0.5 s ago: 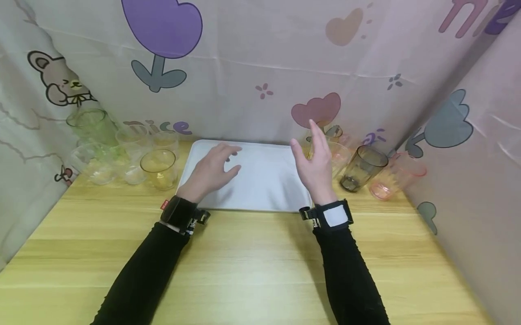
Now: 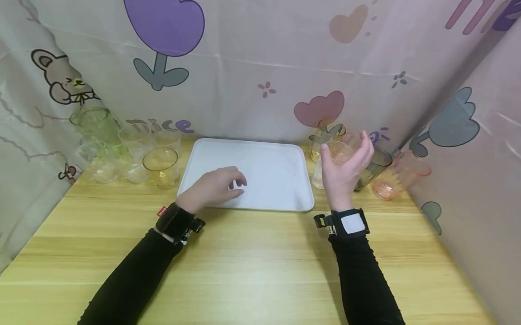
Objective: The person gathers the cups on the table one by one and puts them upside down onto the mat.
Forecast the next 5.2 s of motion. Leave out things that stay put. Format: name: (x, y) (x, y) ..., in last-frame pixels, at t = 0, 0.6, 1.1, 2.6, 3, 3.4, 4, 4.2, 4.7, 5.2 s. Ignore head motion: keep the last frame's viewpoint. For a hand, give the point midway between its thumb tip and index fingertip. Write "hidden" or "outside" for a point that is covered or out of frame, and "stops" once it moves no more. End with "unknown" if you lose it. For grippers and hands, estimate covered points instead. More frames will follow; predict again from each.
clear tall glass: (330, 162) (330, 162) (331, 163) (335, 153) (317, 151) (299, 157) (274, 166) (270, 169) (269, 170) (259, 154)
left hand: (246, 191) (250, 206) (249, 210) (249, 211) (247, 211) (254, 201) (258, 175) (259, 178) (260, 178) (252, 157)
right hand: (350, 137) (351, 148) (346, 153) (343, 150) (334, 150) (316, 154) (291, 163) (285, 165) (277, 166) (288, 156)

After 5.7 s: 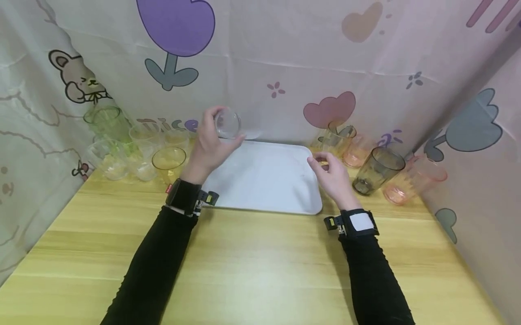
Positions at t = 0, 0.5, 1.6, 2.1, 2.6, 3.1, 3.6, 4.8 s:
clear tall glass: (231, 126) (218, 114) (217, 133) stops
left hand: (236, 121) (217, 101) (215, 115) (213, 117) (213, 117) (213, 113) (246, 130) (274, 215)
right hand: (317, 156) (324, 174) (323, 186) (324, 186) (323, 186) (321, 177) (333, 149) (349, 136)

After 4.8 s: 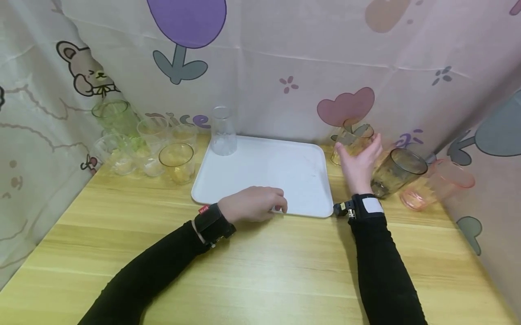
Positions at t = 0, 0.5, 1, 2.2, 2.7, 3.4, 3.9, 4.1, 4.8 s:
amber tall glass: (349, 141) (349, 141) (348, 141) (347, 132) (334, 124) (294, 137) (282, 142) (280, 144) (267, 134)
left hand: (283, 218) (283, 217) (284, 218) (284, 217) (282, 216) (277, 156) (275, 152) (276, 153) (266, 138)
right hand: (367, 136) (367, 132) (365, 131) (369, 125) (359, 119) (314, 132) (301, 135) (299, 134) (315, 133)

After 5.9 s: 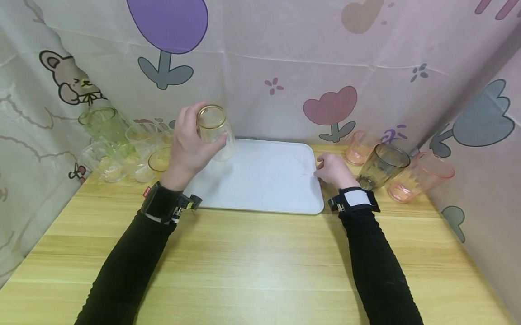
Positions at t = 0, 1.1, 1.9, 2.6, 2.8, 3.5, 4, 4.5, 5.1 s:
amber tall glass: (216, 132) (212, 151) (209, 153) stops
left hand: (217, 118) (211, 133) (207, 135) (210, 134) (215, 129) (265, 161) (274, 208) (271, 213) (271, 213)
right hand: (323, 166) (322, 171) (322, 171) (322, 168) (324, 157) (380, 129) (405, 149) (400, 159) (394, 160)

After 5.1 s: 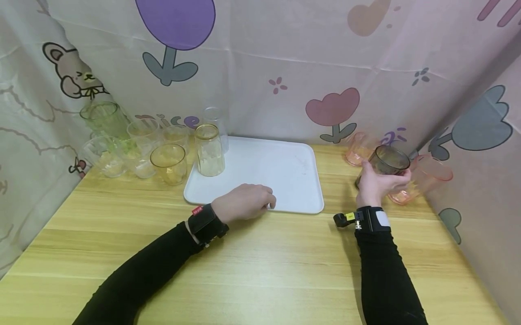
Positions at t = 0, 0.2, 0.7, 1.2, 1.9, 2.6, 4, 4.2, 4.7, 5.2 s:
smoky gray tall glass: (383, 166) (384, 165) (382, 165) (362, 152) (315, 151) (294, 160) (267, 143) (255, 142) (233, 151) (213, 164)
left hand: (272, 212) (273, 212) (272, 212) (273, 212) (280, 172) (285, 172) (263, 148) (255, 141) (238, 138) (219, 150)
right hand: (395, 162) (394, 163) (395, 161) (383, 150) (335, 144) (310, 148) (326, 168) (325, 177) (324, 185) (324, 185)

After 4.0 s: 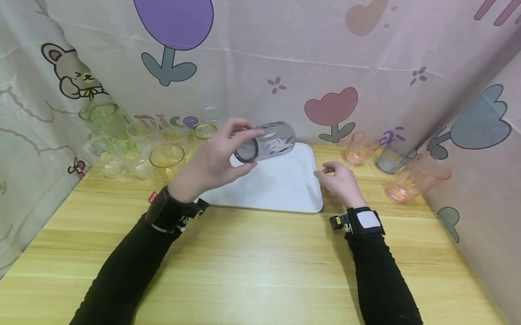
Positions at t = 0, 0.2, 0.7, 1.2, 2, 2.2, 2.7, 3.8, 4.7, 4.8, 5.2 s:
smoky gray tall glass: (265, 143) (254, 141) (231, 150) (212, 163) (203, 173) stops
left hand: (262, 147) (254, 140) (237, 138) (218, 150) (208, 157) (205, 157) (206, 158) (266, 157) (273, 212) stops
right hand: (325, 168) (324, 176) (323, 184) (323, 184) (323, 184) (324, 185) (323, 184) (340, 153) (438, 147) (447, 152) (454, 163)

